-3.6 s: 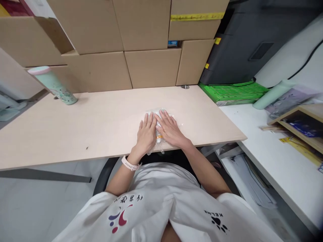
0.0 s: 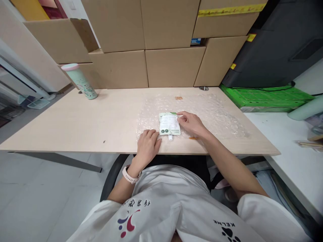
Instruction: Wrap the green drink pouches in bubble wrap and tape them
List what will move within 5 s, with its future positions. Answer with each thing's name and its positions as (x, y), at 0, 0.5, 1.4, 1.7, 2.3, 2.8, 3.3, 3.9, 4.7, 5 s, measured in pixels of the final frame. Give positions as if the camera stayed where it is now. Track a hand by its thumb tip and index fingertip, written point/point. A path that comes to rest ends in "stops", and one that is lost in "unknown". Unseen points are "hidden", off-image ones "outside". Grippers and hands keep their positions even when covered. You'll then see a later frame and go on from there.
green and white drink pouch: (170, 124) (161, 120) (152, 122) (170, 119) (172, 121) (175, 121) (188, 123) (187, 119) (193, 124) (194, 125)
clear bubble wrap sheet with orange tape: (190, 117) (190, 117) (192, 118) (196, 113) (198, 116) (196, 116) (199, 120) (194, 118) (189, 117) (190, 116)
left hand: (160, 139)/(160, 133) (147, 134)/(145, 126) (142, 122)/(143, 117) (181, 136)/(181, 122) (176, 138)/(185, 137) (170, 123)/(166, 114) (195, 147)/(197, 134) (183, 130)/(179, 119) (202, 137)/(205, 126) (206, 147)/(210, 137)
right hand: (179, 119)/(176, 116) (166, 119)/(167, 106) (160, 124)/(154, 122) (177, 114)/(171, 124) (186, 125)/(182, 119) (184, 129)/(176, 123) (205, 136)/(201, 140) (191, 131)/(187, 126) unknown

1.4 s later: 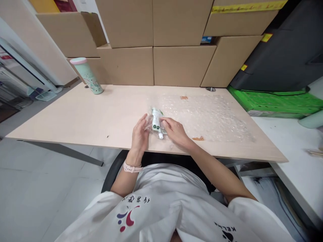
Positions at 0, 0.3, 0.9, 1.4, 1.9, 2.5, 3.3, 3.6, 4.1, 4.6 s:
green and white drink pouch: (157, 120) (175, 118) (176, 120) (180, 121) (192, 123) (192, 120) (197, 125) (198, 126) (199, 129) (202, 127)
clear bubble wrap sheet with orange tape: (197, 119) (201, 113) (203, 117) (201, 117) (203, 122) (198, 119) (194, 117) (194, 117) (190, 121) (202, 97)
left hand: (146, 119)/(147, 114) (185, 136)/(186, 122) (179, 137)/(188, 138) (174, 122)/(171, 113) (198, 148)/(202, 135) (188, 130)/(184, 118) (206, 138)/(210, 128) (210, 150)/(214, 139) (207, 133)/(203, 131) (191, 129)/(187, 112)
right hand: (164, 122)/(158, 120) (182, 114)/(175, 123) (190, 125)/(186, 120) (188, 130)/(180, 122) (209, 138)/(205, 141) (196, 131)/(191, 127) unknown

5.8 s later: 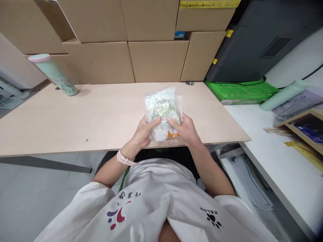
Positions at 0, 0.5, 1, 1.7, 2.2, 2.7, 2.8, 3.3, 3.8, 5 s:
green and white drink pouch: (164, 112) (161, 116) (159, 115) (146, 117) (151, 120) (155, 118) (155, 118) (153, 118) (143, 116) (129, 118)
clear bubble wrap sheet with orange tape: (164, 115) (161, 118) (159, 117) (156, 108) (169, 112) (182, 114) (174, 114) (176, 115) (170, 114) (171, 113)
left hand: (163, 120)/(161, 113) (160, 124)/(157, 106) (165, 134)/(161, 114) (147, 128)/(131, 113) (144, 125)/(138, 114) (139, 129)/(129, 114) (134, 127)/(121, 113) (151, 138)/(151, 137) (144, 137)/(147, 138) (119, 126)/(120, 119)
right hand: (168, 118)/(167, 114) (160, 120)/(157, 108) (166, 114)/(163, 104) (155, 110)/(144, 111) (203, 118)/(196, 112) (222, 117)/(218, 109) (215, 114)/(214, 104) (160, 114)/(162, 110) (151, 117)/(150, 107) (139, 127)/(135, 124)

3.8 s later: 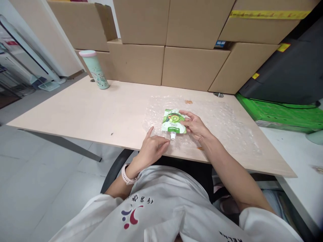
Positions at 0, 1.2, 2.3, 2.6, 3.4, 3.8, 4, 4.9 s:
green and white drink pouch: (174, 122) (162, 122) (187, 127) (200, 129) (206, 129) (225, 131) (222, 130) (218, 144)
clear bubble wrap sheet with orange tape: (199, 125) (203, 124) (206, 125) (209, 127) (211, 126) (209, 124) (208, 123) (210, 132)
left hand: (168, 143)/(171, 145) (149, 127)/(148, 120) (173, 127)/(171, 121) (201, 148)/(205, 132) (190, 137)/(183, 123) (219, 161)/(228, 143) (213, 151)/(226, 140) (206, 158)/(216, 152)
right hand: (178, 123)/(178, 112) (166, 132)/(161, 127) (188, 139)/(182, 130) (203, 138)/(190, 137) (199, 148)/(196, 137) (234, 146)/(208, 138) (233, 142)/(215, 144) (222, 165)/(214, 163)

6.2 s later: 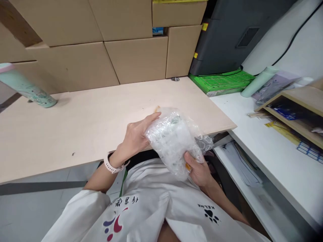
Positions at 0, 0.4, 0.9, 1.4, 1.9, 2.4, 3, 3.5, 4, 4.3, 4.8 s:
green and white drink pouch: (174, 142) (177, 119) (158, 114) (157, 115) (158, 112) (142, 115) (149, 123) (146, 132) (149, 119) (135, 120) (135, 120)
clear bubble wrap sheet with orange tape: (175, 141) (178, 122) (159, 116) (159, 117) (159, 114) (142, 113) (154, 119) (137, 110) (161, 111) (161, 111) (166, 115)
left hand: (157, 130)/(161, 112) (168, 135)/(166, 114) (158, 112)/(156, 110) (158, 127)/(157, 111) (158, 126)/(154, 112) (127, 119)/(132, 114) (143, 130)/(130, 114) (144, 129)/(141, 123) (153, 128)/(138, 109) (127, 131)/(106, 116) (136, 132)/(136, 125)
right hand: (185, 152)/(180, 148) (186, 130)/(181, 124) (174, 119)/(178, 108) (160, 126)/(156, 114) (172, 119)/(169, 113) (147, 119)/(136, 115) (173, 111)/(165, 111) (154, 126)/(147, 125) (195, 114)/(190, 109) (203, 115)/(200, 109) (188, 114)/(186, 108)

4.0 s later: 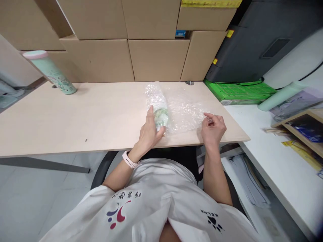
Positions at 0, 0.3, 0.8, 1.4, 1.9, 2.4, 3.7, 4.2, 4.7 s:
green and white drink pouch: (160, 118) (147, 116) (147, 116) (161, 119) (145, 116) (139, 124) (161, 120) (163, 120) (167, 118)
clear bubble wrap sheet with orange tape: (174, 111) (174, 112) (179, 116) (179, 116) (177, 115) (178, 115) (192, 116) (194, 116) (195, 114)
left hand: (164, 127)/(152, 106) (139, 126)/(122, 108) (147, 128)/(148, 121) (154, 139)/(156, 135) (125, 126)/(128, 123) (125, 125)/(122, 119) (169, 136)/(175, 122) (170, 137)/(178, 133) (161, 122)/(160, 114)
right hand: (208, 119)/(203, 114) (217, 121)/(214, 115) (201, 118)/(199, 112) (167, 116)/(167, 112) (150, 119)/(147, 115) (144, 126)/(142, 122) (182, 132)/(175, 131) (176, 126)/(169, 121) (177, 130)/(170, 125)

